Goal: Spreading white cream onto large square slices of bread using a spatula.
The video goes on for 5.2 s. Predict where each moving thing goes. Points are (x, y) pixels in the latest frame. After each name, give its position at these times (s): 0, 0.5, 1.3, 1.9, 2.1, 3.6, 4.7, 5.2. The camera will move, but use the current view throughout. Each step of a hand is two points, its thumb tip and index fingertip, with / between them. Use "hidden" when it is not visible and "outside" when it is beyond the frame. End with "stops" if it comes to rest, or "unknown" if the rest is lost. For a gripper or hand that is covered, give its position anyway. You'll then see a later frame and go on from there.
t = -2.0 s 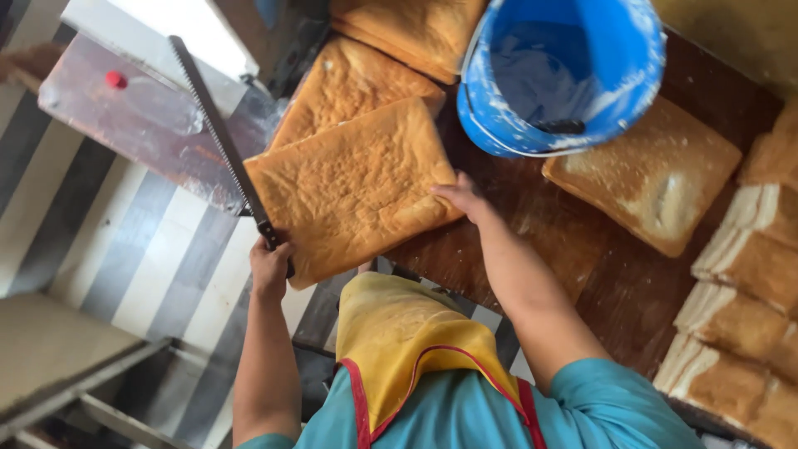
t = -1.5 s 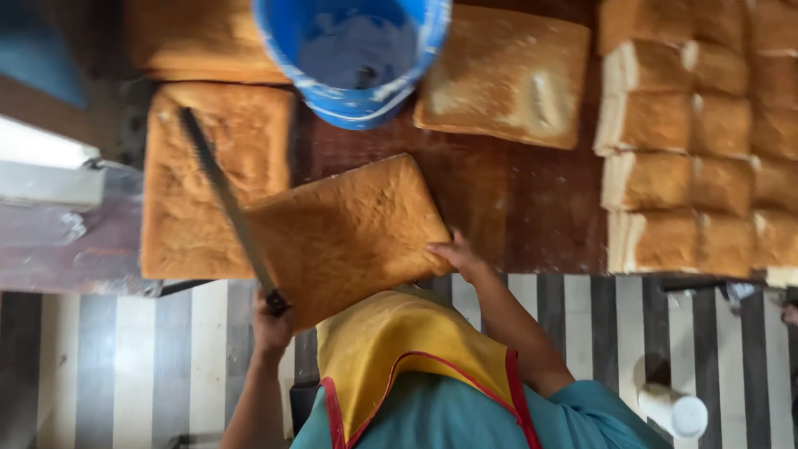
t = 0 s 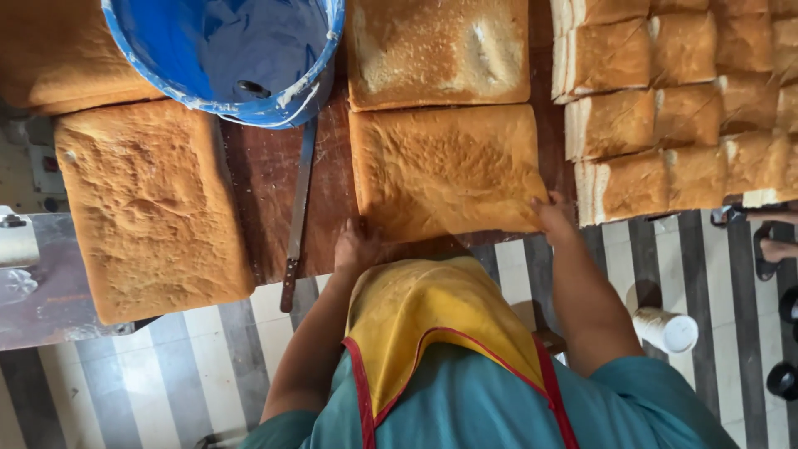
large bread slice with golden top crust: (446, 172) (441, 185) outside stops
large square bread slice with a hole: (446, 177) (398, 247) (405, 171) (377, 197) (307, 207) stops
blue plastic bucket of cream: (227, 47) (227, 47) (227, 47) (227, 47) (227, 47) (172, 108) (94, 123) (107, 118)
metal icing spatula with black handle: (254, 87) (254, 87) (254, 87) (254, 87) (254, 87) (251, 121) (7, 3) (84, 64)
left hand: (374, 231)/(361, 226) (375, 207)/(378, 204) (366, 220)/(352, 188) (358, 231)/(346, 196) (335, 219)/(332, 199) (209, 158)/(218, 169) outside (11, 132)/outside
right hand: (532, 200)/(543, 192) (530, 191)/(535, 180) (482, 182)/(500, 160) (471, 176)/(486, 153) (403, 161)/(406, 149) (315, 110)/(320, 96) (188, 54)/(205, 59) (206, 83)/(233, 87)

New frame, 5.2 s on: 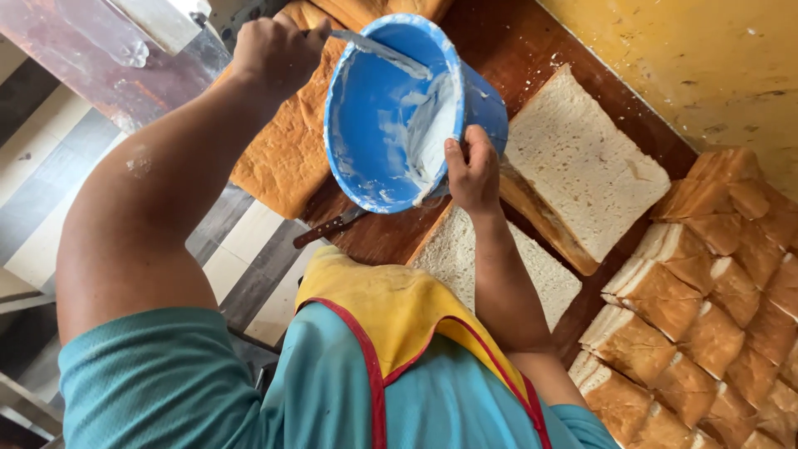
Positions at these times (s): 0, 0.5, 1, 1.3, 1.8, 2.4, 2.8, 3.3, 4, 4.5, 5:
blue plastic bucket of cream: (411, 115) (412, 136) (412, 150) (409, 155) (430, 158) (449, 152) (444, 148) (428, 135) (436, 123) (424, 133) (430, 166)
metal icing spatula with black handle: (372, 47) (359, 114) (360, 179) (387, 226) (418, 224) (414, 141) (445, 185) (481, 131) (430, 54) (377, 107) (401, 207)
left hand: (305, 42)/(320, 20) (317, 114)/(307, 120) (313, 203)/(314, 201) (343, 248)/(346, 251) (378, 256)/(398, 251) (397, 173)/(395, 162) (417, 198)/(429, 196) (461, 143)/(460, 120) (414, 58)/(421, 28) (339, 138)/(347, 106) (369, 226)/(369, 221)
right hand: (450, 138)/(460, 154) (444, 184)/(459, 198) (436, 202)/(448, 216) (437, 215)/(446, 226) (492, 212)/(490, 208) (531, 173)/(526, 175) (527, 167)/(522, 167) (508, 129)/(497, 131) (518, 119)/(511, 130) (499, 135)/(500, 153) (512, 186)/(512, 199)

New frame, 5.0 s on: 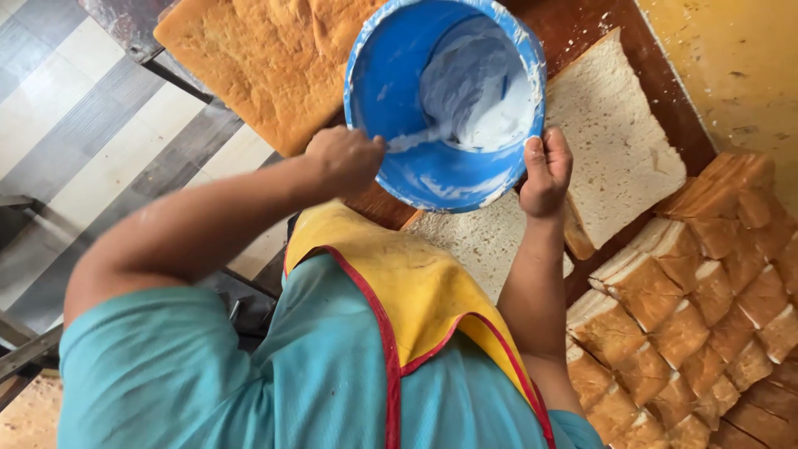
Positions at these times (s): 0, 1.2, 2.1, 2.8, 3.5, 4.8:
blue plastic bucket of cream: (445, 100) (465, 93) (458, 105) (476, 99) (452, 107) (454, 103)
metal icing spatula with black handle: (407, 141) (407, 88) (442, 131) (461, 137) (440, 124) (423, 125)
left hand: (369, 155)/(368, 151) (373, 147)/(378, 109) (405, 157)/(418, 142) (421, 160)/(433, 149) (398, 154)/(412, 141) (386, 145)/(401, 127)
right hand: (535, 139)/(530, 154) (560, 126)/(552, 141) (557, 127)/(553, 144) (579, 116)/(564, 114) (552, 125)/(552, 145) (548, 122)/(547, 142)

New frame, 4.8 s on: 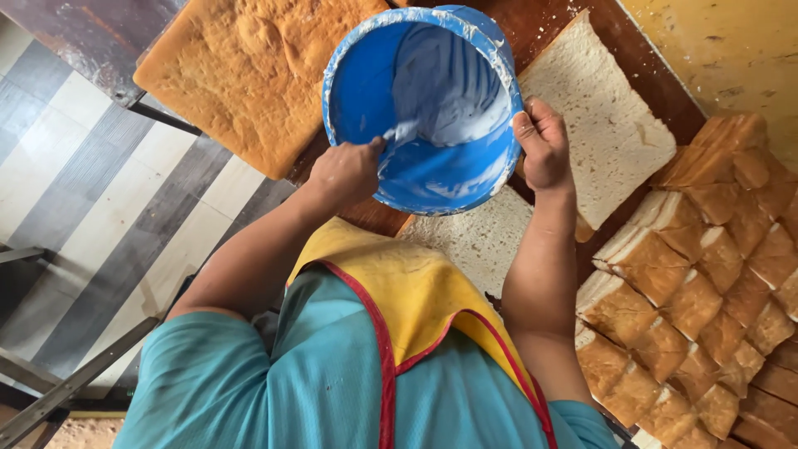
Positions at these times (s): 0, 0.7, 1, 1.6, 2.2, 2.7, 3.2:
metal icing spatula with black handle: (399, 132) (384, 103) (387, 118) (383, 110) (375, 119) (371, 128) (386, 162)
left hand: (365, 156)/(379, 137) (361, 143)/(374, 115) (358, 152)/(374, 127) (349, 148)/(366, 112) (346, 155)/(363, 124) (338, 163)/(329, 166) (355, 183)/(344, 190)
right hand: (517, 113)/(520, 132) (517, 114)/(520, 133) (514, 115)/(516, 133) (515, 111)/(522, 133) (517, 115)/(514, 130) (519, 120)/(524, 139) (493, 114)/(502, 134)

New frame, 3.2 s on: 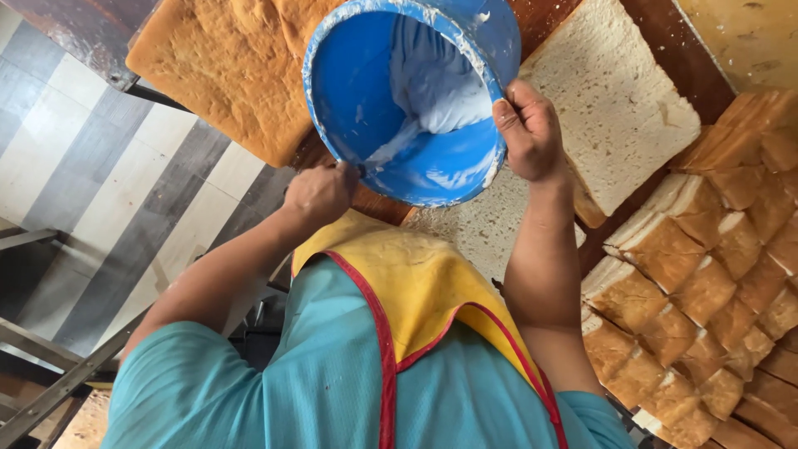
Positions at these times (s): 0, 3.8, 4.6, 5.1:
blue plastic bucket of cream: (411, 95) hidden (437, 102) (440, 99)
metal icing spatula with black handle: (387, 150) (376, 222) (406, 131) (458, 154)
left hand: (354, 172)/(343, 179) (329, 208)/(308, 209) (379, 156)/(370, 151) (428, 177)/(414, 185)

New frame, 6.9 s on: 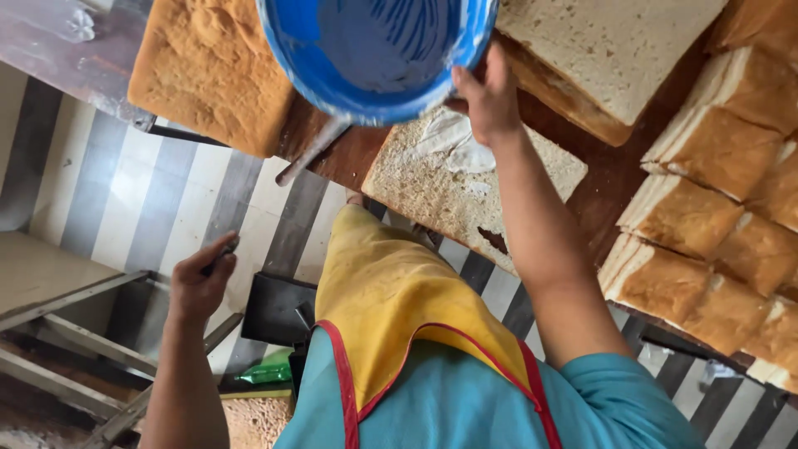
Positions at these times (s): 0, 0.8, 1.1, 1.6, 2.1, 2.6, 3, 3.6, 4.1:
blue plastic bucket of cream: (377, 44) (313, 87) (347, 44) (413, 8) (359, 61) stops
metal icing spatula with black handle: (227, 249) (388, 127) (393, 125) (394, 172) (354, 209) (382, 165) (415, 168) (477, 199) (421, 187)
left hand: (231, 255)/(234, 233) (363, 187)/(362, 174) (360, 207)/(373, 187) (336, 237)/(344, 212) (288, 227)/(310, 219) (348, 224)/(351, 204) (408, 226)/(404, 207) (440, 239)/(443, 222) (390, 234)/(391, 217)
right hand: (452, 66)/(457, 54) (426, 122)/(431, 110) (469, 73)/(472, 59) (508, 22)/(512, 30) (544, 195)/(561, 193) (472, 275)/(521, 225) (467, 262)/(518, 222) (462, 254)/(513, 213) (467, 251)/(519, 224)

